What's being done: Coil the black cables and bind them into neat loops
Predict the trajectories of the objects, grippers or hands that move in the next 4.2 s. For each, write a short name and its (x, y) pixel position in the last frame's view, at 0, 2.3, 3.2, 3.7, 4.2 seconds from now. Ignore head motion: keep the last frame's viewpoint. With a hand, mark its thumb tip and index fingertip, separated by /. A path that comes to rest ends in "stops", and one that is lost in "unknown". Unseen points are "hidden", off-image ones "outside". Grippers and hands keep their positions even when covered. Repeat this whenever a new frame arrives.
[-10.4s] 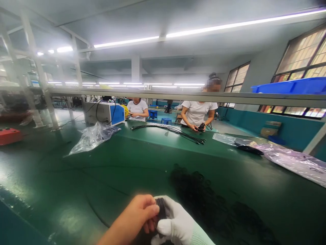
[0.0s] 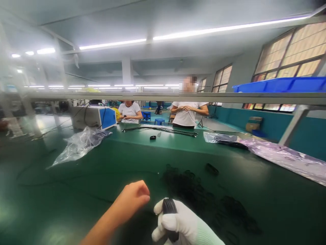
black cable: (170, 214) (162, 218) (172, 212) (162, 217) (161, 210)
left hand: (148, 200)/(149, 200) (156, 243)/(167, 209) (157, 211)/(168, 195) (152, 203)/(159, 202) (158, 209)/(163, 198)
right hand: (163, 217)/(158, 209) (153, 227)/(150, 200) (170, 237)/(156, 203) (168, 210)/(153, 210) (165, 200)/(146, 215)

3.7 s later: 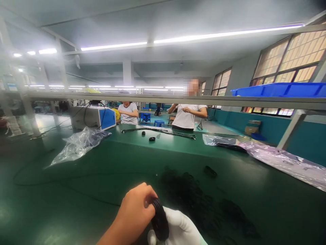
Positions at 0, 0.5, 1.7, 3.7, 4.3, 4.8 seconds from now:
black cable: (159, 219) (159, 212) (153, 217) (144, 219) (181, 200) (158, 223)
left hand: (150, 204)/(156, 203) (156, 211)/(161, 199) (145, 207)/(156, 204) (145, 213)/(146, 222) unknown
right hand: (166, 212)/(151, 212) (163, 202)/(144, 217) (153, 235)/(145, 215) (140, 226)/(135, 239) (178, 180)/(168, 182) (155, 230)/(145, 234)

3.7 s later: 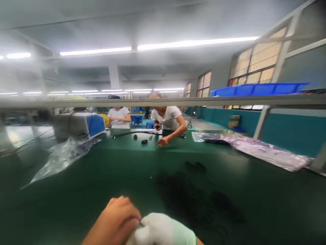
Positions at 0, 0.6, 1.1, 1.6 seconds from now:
black cable: (139, 226) (173, 200) (152, 227) (156, 224)
right hand: (134, 234)/outside (169, 180)/(160, 184) (149, 234)/(140, 241) (149, 221)/(140, 230)

